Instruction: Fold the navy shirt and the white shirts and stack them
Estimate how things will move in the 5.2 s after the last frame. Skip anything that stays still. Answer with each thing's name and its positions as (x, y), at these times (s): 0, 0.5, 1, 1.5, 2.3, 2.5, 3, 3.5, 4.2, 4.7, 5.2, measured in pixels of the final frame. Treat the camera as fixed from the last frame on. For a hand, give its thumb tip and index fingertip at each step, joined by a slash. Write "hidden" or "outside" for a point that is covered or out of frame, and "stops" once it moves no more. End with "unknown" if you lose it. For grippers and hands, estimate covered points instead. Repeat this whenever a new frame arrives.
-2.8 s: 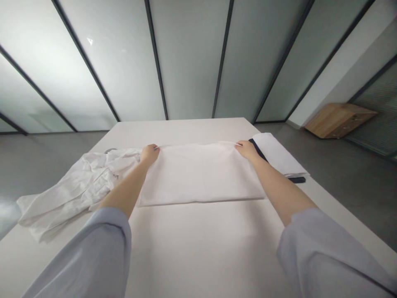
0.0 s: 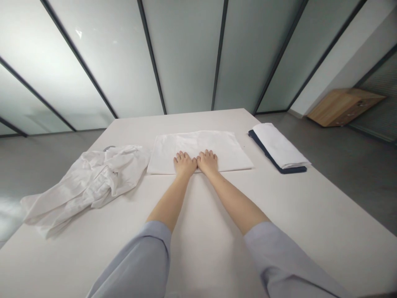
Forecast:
folded white shirt: (198, 151) (198, 151) (197, 157) (197, 161) (203, 165) (204, 166) (203, 166) (201, 168) (201, 169) (199, 172) (198, 115)
left hand: (194, 159)/(184, 153) (173, 163)/(165, 155) (178, 171)/(170, 167) (189, 179)/(182, 167) (183, 160)/(177, 156) (184, 161)/(179, 157) (182, 155)/(171, 145) (180, 157)/(169, 144) (182, 162)/(181, 153) (178, 162)/(177, 159) (167, 106)/(166, 96)
right hand: (199, 157)/(200, 155) (221, 160)/(225, 152) (231, 154)/(239, 146) (207, 165)/(210, 155) (226, 156)/(228, 156) (226, 157)/(227, 155) (222, 157)/(224, 146) (224, 157)/(220, 151) (225, 161)/(219, 152) (224, 163)/(220, 159) (232, 106)/(231, 100)

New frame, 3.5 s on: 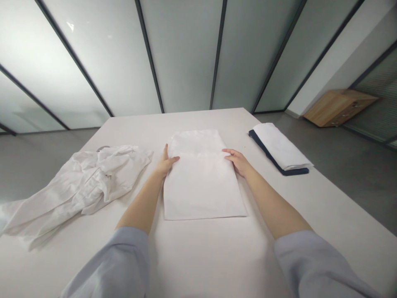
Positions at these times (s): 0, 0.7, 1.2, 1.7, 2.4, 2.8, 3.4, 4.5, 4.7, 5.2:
folded white shirt: (201, 169) (201, 170) (199, 174) (198, 114) (195, 153) (196, 153) (196, 156) (196, 161) stops
left hand: (179, 157)/(167, 144) (181, 163)/(180, 154) (176, 163)/(175, 160) (165, 104)/(165, 93) (173, 172)/(177, 162) (168, 172)/(173, 160) (173, 171)/(178, 167) (169, 156)/(169, 166) (168, 157)/(167, 166) (167, 160)/(164, 158)
right hand: (224, 158)/(221, 151) (225, 162)/(219, 153) (225, 164)/(220, 160) (234, 104)/(232, 98) (224, 167)/(216, 160) (224, 169)/(217, 158) (222, 169)/(218, 161) (224, 158)/(230, 164) stops

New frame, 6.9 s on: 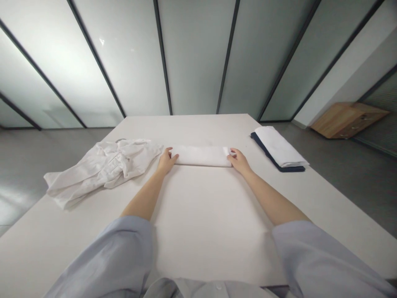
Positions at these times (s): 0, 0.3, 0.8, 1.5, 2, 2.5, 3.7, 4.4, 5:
folded white shirt: (201, 156) (202, 157) (202, 158) (200, 163) (203, 161) (234, 150) (282, 144) stops
left hand: (177, 156)/(172, 149) (177, 154)/(174, 150) (177, 156)/(175, 152) (174, 153)/(173, 150) (173, 153)/(172, 152) (176, 155)/(175, 154) (177, 166)/(178, 163) (170, 162)/(169, 159) (144, 163)/(146, 162)
right hand: (228, 157)/(228, 149) (228, 158)/(226, 149) (227, 157)/(226, 153) (204, 164)/(211, 160) (209, 163)/(211, 160) (238, 146)/(244, 146) (240, 146)/(240, 140) (218, 163)/(216, 161) (217, 163)/(215, 161)

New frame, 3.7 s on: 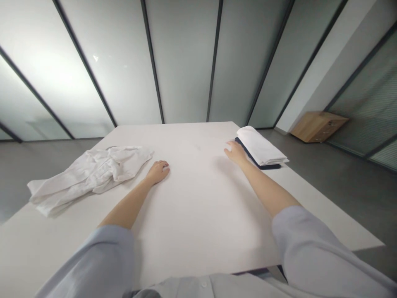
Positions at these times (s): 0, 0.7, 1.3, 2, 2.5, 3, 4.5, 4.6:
white button-up shirt: (114, 165) (114, 165) (107, 166) (184, 146) (188, 155) (196, 155) (194, 165) (195, 166)
left hand: (168, 170)/(169, 167) (161, 166)/(160, 164) (135, 168)/(137, 167) (206, 167)/(208, 168) (197, 177)/(202, 177) (180, 166)/(183, 162) (184, 168)/(178, 162) (184, 169)/(177, 162)
right hand: (226, 149)/(225, 144) (207, 166)/(205, 164) (206, 166)/(204, 164) (228, 153)/(226, 149) (207, 165)/(205, 162) (204, 170)/(210, 172) (208, 166)/(210, 162) (206, 169)/(210, 166)

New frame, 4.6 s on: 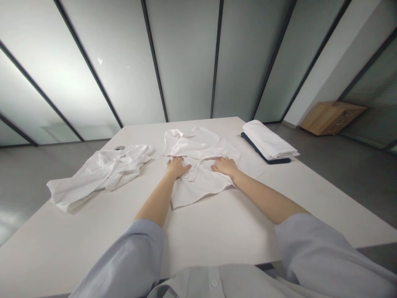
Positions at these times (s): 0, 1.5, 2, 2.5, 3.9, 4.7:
white button-up shirt: (201, 162) (195, 168) (199, 170) (197, 171) (198, 193) (198, 189)
left hand: (190, 166)/(183, 159) (179, 151)/(181, 152) (180, 167)/(179, 159) (178, 163)/(172, 156) (185, 151)/(186, 147) (186, 162)/(179, 157)
right hand: (212, 166)/(216, 162) (207, 158)/(207, 162) (240, 134)/(242, 129) (214, 161)/(219, 155) (204, 150)/(204, 147) (208, 157)/(212, 153)

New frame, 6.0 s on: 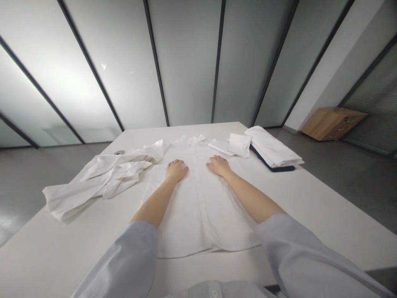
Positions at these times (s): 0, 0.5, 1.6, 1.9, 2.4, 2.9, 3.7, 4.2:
left hand: (186, 167)/(183, 163) (189, 171)/(183, 164) (182, 171)/(181, 169) (183, 173)/(182, 169) (183, 174)/(183, 170) (185, 168)/(184, 164) (173, 160)/(171, 149) (155, 184)/(152, 179)
right hand: (207, 164)/(209, 161) (209, 165)/(209, 160) (217, 165)/(215, 165) (218, 164)/(215, 165) (225, 155)/(228, 156) (207, 149)/(206, 146) (232, 158)/(229, 160) (230, 160)/(228, 161)

